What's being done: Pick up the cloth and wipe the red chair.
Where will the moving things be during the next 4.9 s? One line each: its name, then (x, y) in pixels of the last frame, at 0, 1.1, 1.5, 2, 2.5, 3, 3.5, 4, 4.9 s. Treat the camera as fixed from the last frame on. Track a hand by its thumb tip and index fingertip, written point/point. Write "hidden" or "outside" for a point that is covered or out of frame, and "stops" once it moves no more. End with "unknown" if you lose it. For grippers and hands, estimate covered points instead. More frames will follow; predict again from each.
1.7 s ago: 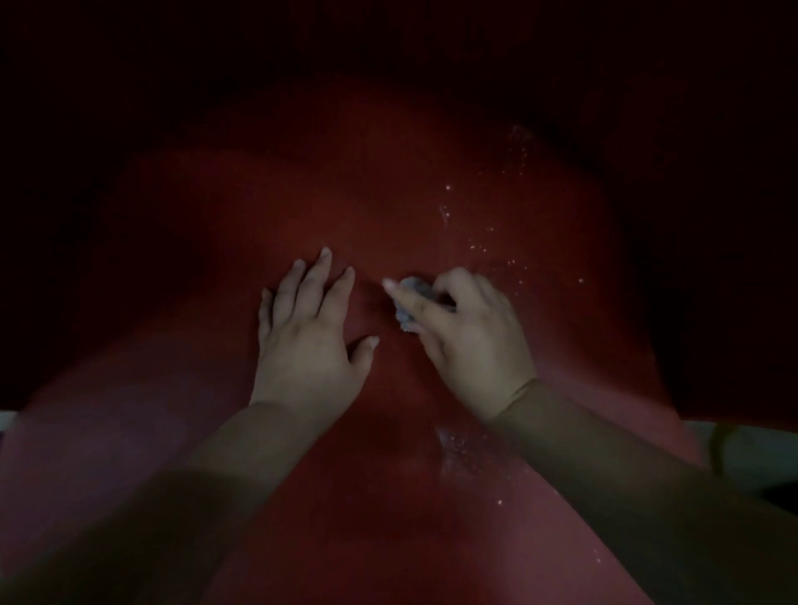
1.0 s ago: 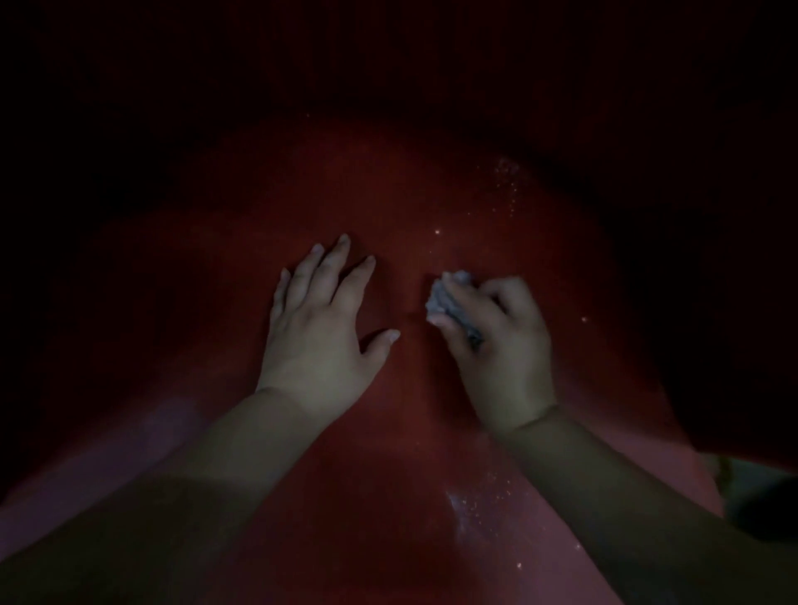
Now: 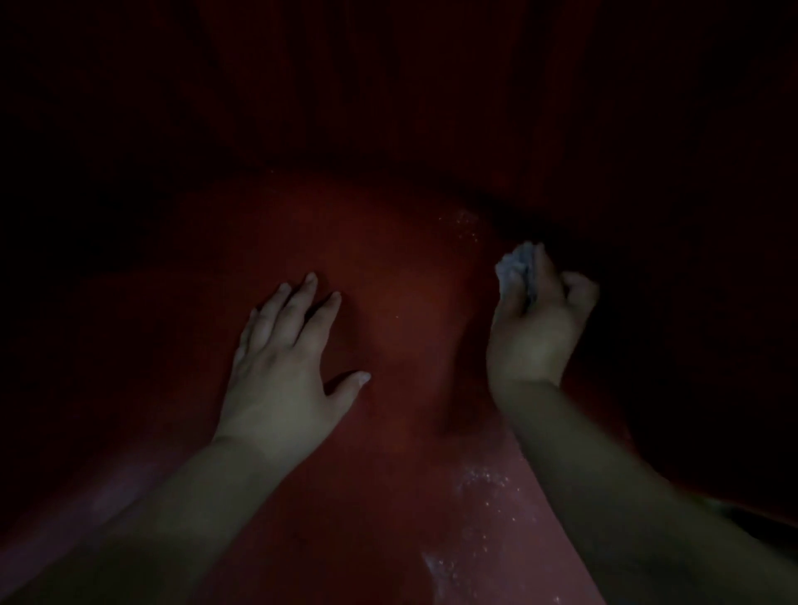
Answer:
small grey cloth: (517, 272) (398, 290) (369, 339) (443, 424) (559, 411) (530, 377) (516, 297) (421, 324) (537, 483)
left hand: (372, 370)/(338, 285) (370, 371)/(338, 286) (367, 388)/(338, 301) (381, 437)/(357, 347) (400, 459)/(389, 372) (395, 454)/(387, 370) (369, 465)/(353, 383) (331, 496)/(292, 412) (363, 598)/(340, 503)
right hand: (515, 275)/(529, 247) (419, 296)/(404, 264) (383, 344)/(370, 315) (462, 427)/(444, 402) (568, 425)/(571, 390) (538, 390)/(543, 354) (521, 312)/(524, 276) (436, 340)/(421, 304) (550, 503)/(537, 471)

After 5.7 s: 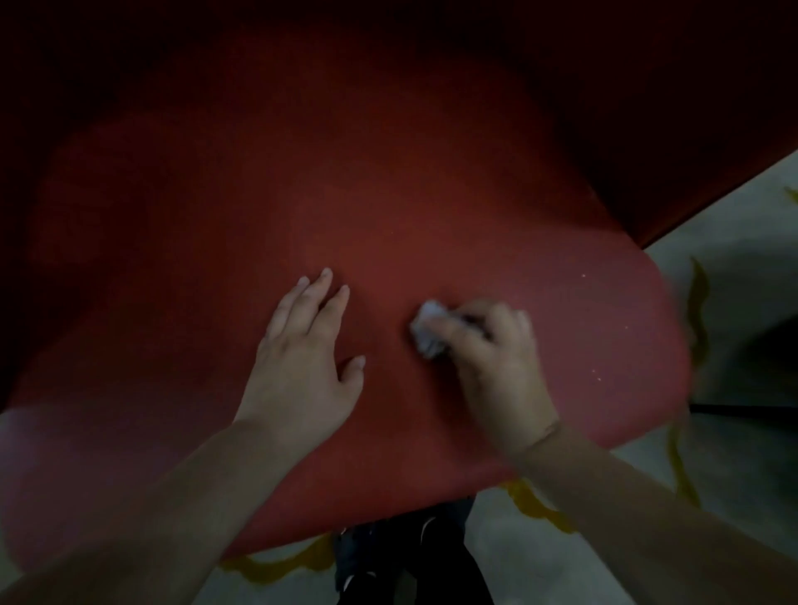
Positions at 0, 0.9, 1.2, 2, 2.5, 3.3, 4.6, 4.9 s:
small grey cloth: (433, 329) (537, 310) (531, 368) (549, 254) (580, 191) (475, 103) (535, 295) (517, 364)
left hand: (362, 354)/(345, 280) (455, 379)/(434, 293) (495, 371)/(485, 284) (493, 320)/(484, 245) (468, 287)/(462, 214) (390, 264)/(368, 195) (336, 371)/(318, 307) (342, 402)/(332, 334)
right hand: (452, 335)/(431, 311) (560, 330)/(548, 291) (555, 384)/(535, 348) (570, 271)/(563, 230) (583, 207)/(611, 170) (479, 115)/(482, 77) (555, 317)/(544, 277) (529, 392)/(537, 343)

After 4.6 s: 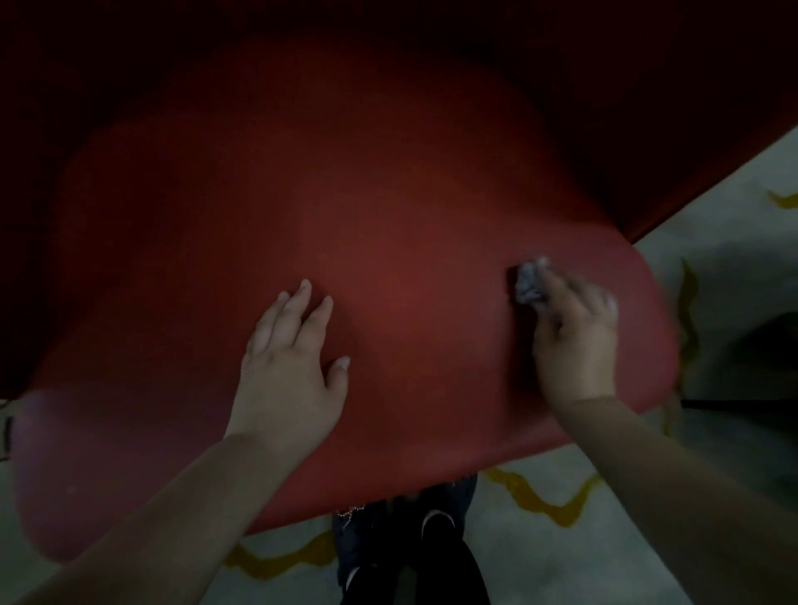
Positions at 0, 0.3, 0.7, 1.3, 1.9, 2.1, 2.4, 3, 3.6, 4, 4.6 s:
small grey cloth: (530, 284) (514, 349) (321, 398) (405, 363) (516, 298) (473, 243) hidden hidden hidden hidden hidden
left hand: (343, 355)/(326, 295) (349, 385)/(339, 320) (304, 386)/(298, 326) (317, 397)/(306, 332) (194, 428)/(173, 339) outside unknown
right hand: (549, 304)/(538, 268) (526, 375)/(533, 328) (343, 408)/(328, 379) (430, 380)/(412, 344) (528, 315)/(510, 270) (483, 272)/(463, 185) unknown

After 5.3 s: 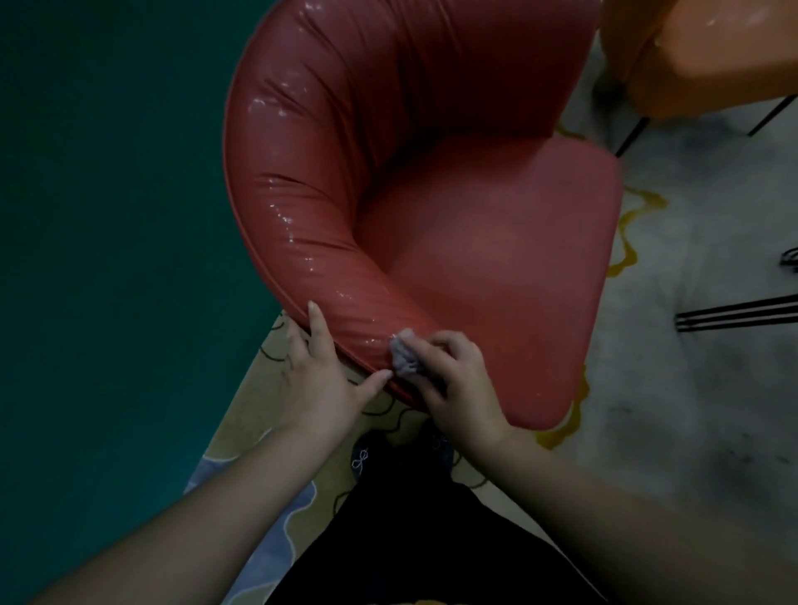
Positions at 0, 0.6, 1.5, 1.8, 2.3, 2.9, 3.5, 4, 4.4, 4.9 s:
small grey cloth: (407, 357) (426, 332) (375, 336) (399, 297) (362, 293) (297, 238) (310, 214) (316, 190) (278, 173) (257, 165)
left hand: (392, 366)/(306, 297) (387, 368)/(304, 295) (365, 361)/(277, 289) (369, 354)/(276, 283) (360, 340)/(266, 276) (313, 300)/(233, 224) (288, 270)/(222, 189) (273, 233)/(214, 143) (271, 211)/(215, 120) (266, 190)/(220, 98)
right hand: (413, 367)/(407, 329) (426, 341)/(425, 306) (384, 346)/(364, 314) (397, 300)/(390, 272) (366, 303)/(352, 274) (308, 247)/(285, 216) (313, 225)/(304, 192) (314, 201)/(312, 170) (287, 194)/(264, 155) (271, 179)/(254, 143)

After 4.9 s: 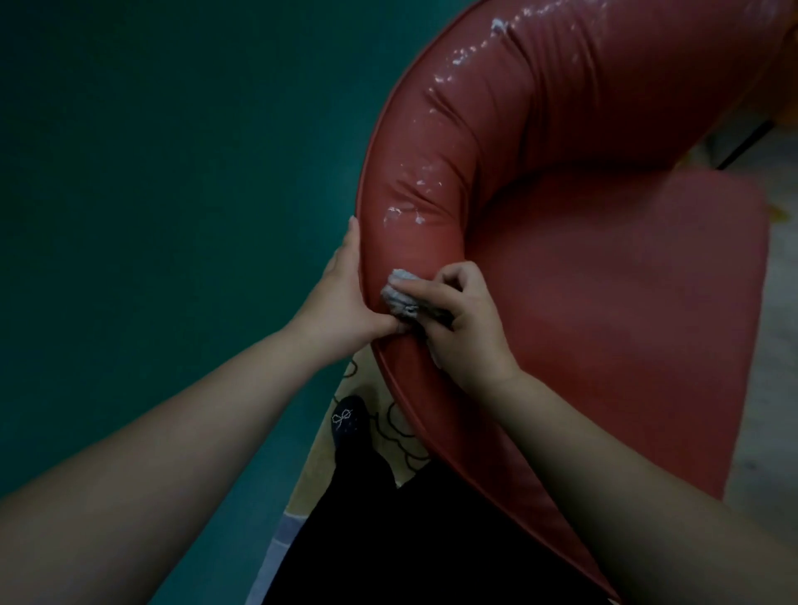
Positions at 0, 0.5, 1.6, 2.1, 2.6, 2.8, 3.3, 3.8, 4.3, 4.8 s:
small grey cloth: (403, 296) (390, 220) (464, 223) (442, 167) (418, 154) (416, 173) (430, 156) (439, 92) (466, 44) (497, 20)
left hand: (411, 323)/(350, 213) (400, 297)/(352, 186) (410, 224)/(367, 124) (408, 228)/(370, 127) (404, 229)/(368, 125) (406, 221)/(367, 126) (413, 206)/(384, 100) (415, 172)/(399, 64) (416, 142)/(417, 49) (440, 103)/(452, 14)
right hand: (417, 309)/(400, 273) (400, 238)/(393, 191) (459, 228)/(462, 199) (439, 184)/(446, 146) (432, 171)/(432, 127) (426, 191)/(422, 146) (434, 174)/(435, 127) (452, 107)/(447, 71) (471, 59)/(474, 19) (496, 31)/outside

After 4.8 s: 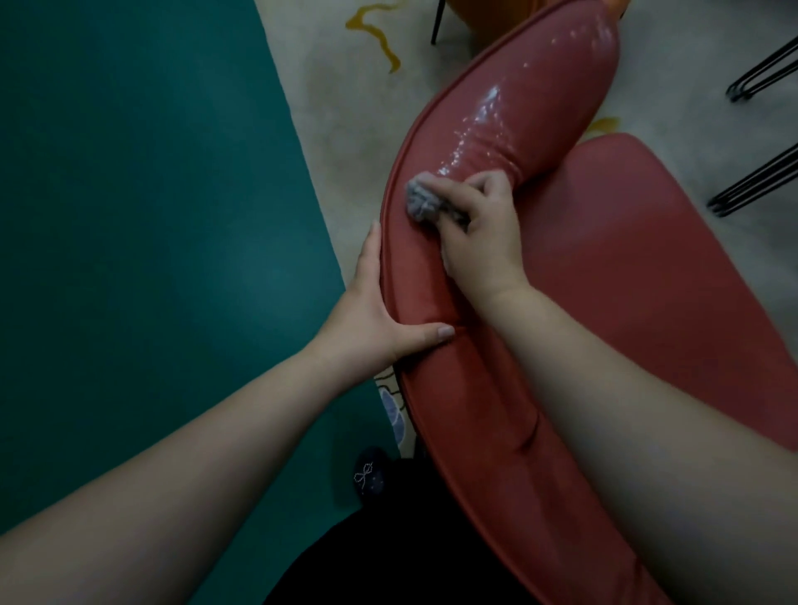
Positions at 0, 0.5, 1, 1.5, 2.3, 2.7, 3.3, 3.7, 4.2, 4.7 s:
small grey cloth: (426, 201) (428, 211) (440, 216) (449, 212) (477, 213) (504, 236) (483, 193) (490, 165) (496, 144) (514, 160)
left hand: (450, 330)/(373, 221) (440, 291)/(378, 181) (435, 253)/(394, 142) (432, 256)/(397, 138) (432, 253)/(395, 142) (441, 216)/(401, 142) (443, 146)/(412, 109) (453, 150)/(422, 95) stops
right hand: (433, 211)/(424, 175) (445, 223)/(417, 191) (453, 233)/(431, 196) (464, 228)/(444, 190) (478, 224)/(474, 190) (505, 238)/(505, 210) (477, 196)/(487, 160) (484, 174)/(497, 140) (499, 152)/(507, 121) (518, 170)/(524, 142)

